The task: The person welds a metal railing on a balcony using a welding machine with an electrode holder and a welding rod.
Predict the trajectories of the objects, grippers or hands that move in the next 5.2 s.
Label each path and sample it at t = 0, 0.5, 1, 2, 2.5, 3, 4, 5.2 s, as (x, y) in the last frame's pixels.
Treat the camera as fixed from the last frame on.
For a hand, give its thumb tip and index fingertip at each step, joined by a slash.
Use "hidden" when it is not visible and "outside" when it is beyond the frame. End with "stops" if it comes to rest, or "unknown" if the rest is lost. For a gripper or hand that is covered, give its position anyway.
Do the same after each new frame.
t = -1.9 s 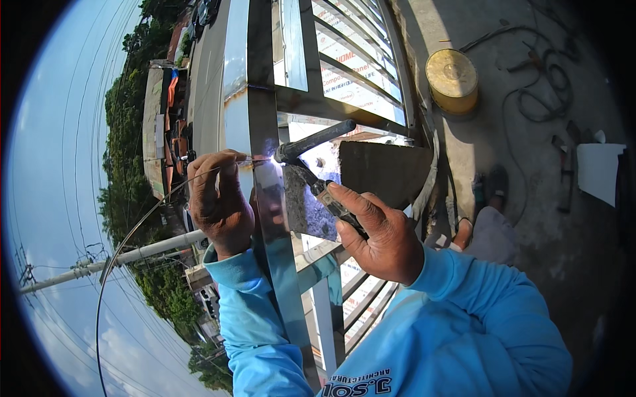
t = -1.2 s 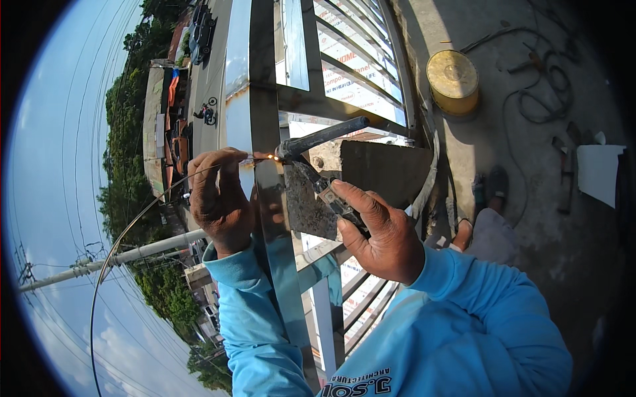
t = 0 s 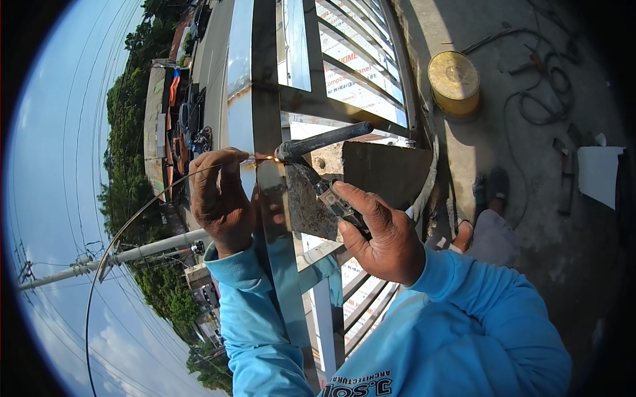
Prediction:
long thin welding rod: (119, 233) (117, 234) (116, 233) (114, 233) (151, 238) (149, 239) (144, 238) (141, 236)
left hand: (255, 171)/(232, 151) (261, 175)/(231, 151) (237, 166)/(231, 151) (240, 167)/(234, 156) (260, 173)/(244, 154) (261, 173)/(246, 151) (256, 172)/(243, 154) (259, 175)/(247, 153)

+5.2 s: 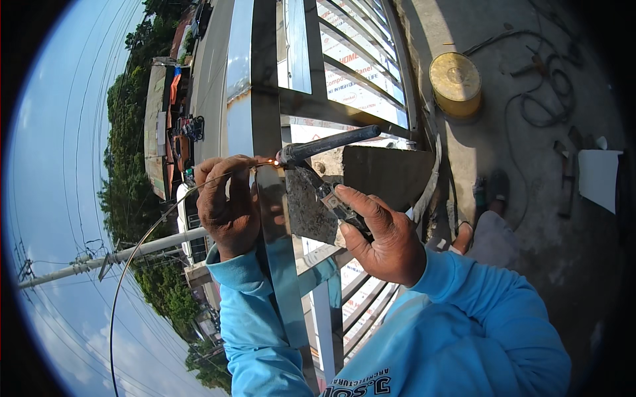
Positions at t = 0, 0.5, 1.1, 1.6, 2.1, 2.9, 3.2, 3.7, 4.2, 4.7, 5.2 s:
long thin welding rod: (140, 242) (139, 242) (138, 243) (133, 243) (136, 244) (131, 245) (127, 247) (123, 246) (123, 244) (118, 244) (114, 245)
left hand: (259, 180)/(246, 159) (257, 177)/(245, 160) (259, 177)/(244, 161) (258, 178)/(244, 161) (253, 174)/(244, 162) (251, 174)/(243, 160) (255, 175)/(243, 160) (257, 174)/(244, 162) (248, 170)/(244, 162) (239, 171)/(235, 162) (236, 172)/(232, 161)

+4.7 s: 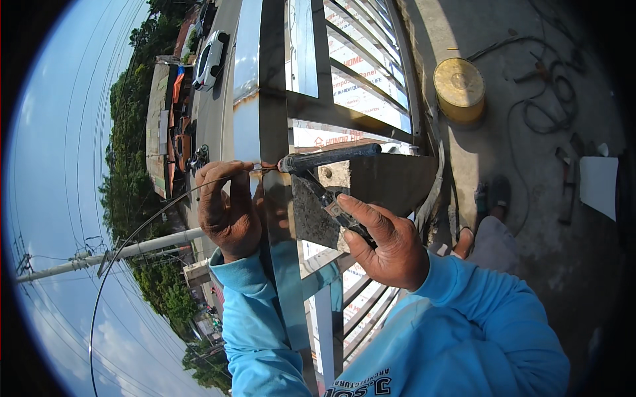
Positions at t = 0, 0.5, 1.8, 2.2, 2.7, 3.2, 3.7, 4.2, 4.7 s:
long thin welding rod: (121, 246) (116, 247) (108, 246) stops

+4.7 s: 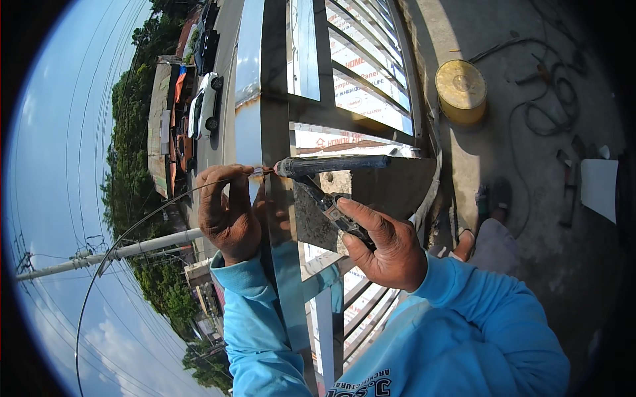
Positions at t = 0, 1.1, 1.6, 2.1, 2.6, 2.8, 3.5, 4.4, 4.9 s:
left hand: (239, 179)/(238, 166) (239, 180)/(235, 166) (247, 180)/(240, 169) (254, 181)/(238, 168) (245, 182)/(240, 169) stops

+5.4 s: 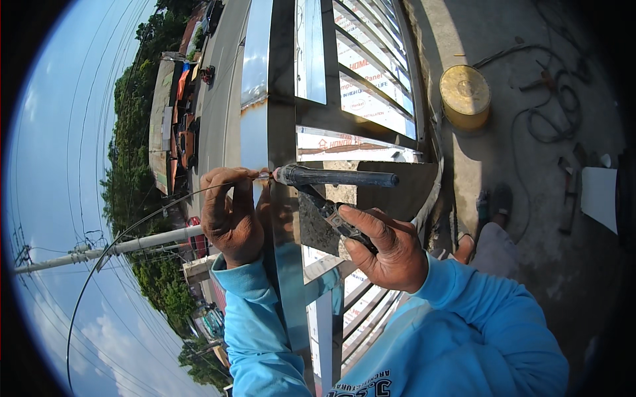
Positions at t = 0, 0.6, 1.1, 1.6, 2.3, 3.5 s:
black welding torch: (325, 206) (325, 207) (326, 207) (323, 209) (326, 207) (595, 140)
long thin welding rod: (105, 249) (111, 250) (109, 250) (109, 251) (138, 262) (417, 269)
left hand: (251, 182)/(246, 174) (249, 182)/(246, 174) (250, 183)/(247, 174) (247, 183)/(245, 173) (241, 185)/(241, 175) (438, 213)/(437, 206)
right hand: (352, 243)/(346, 208) (351, 242)/(345, 208) (351, 243)/(345, 210) (350, 245)/(343, 212) (352, 244)/(352, 207) (599, 177)/(597, 156)

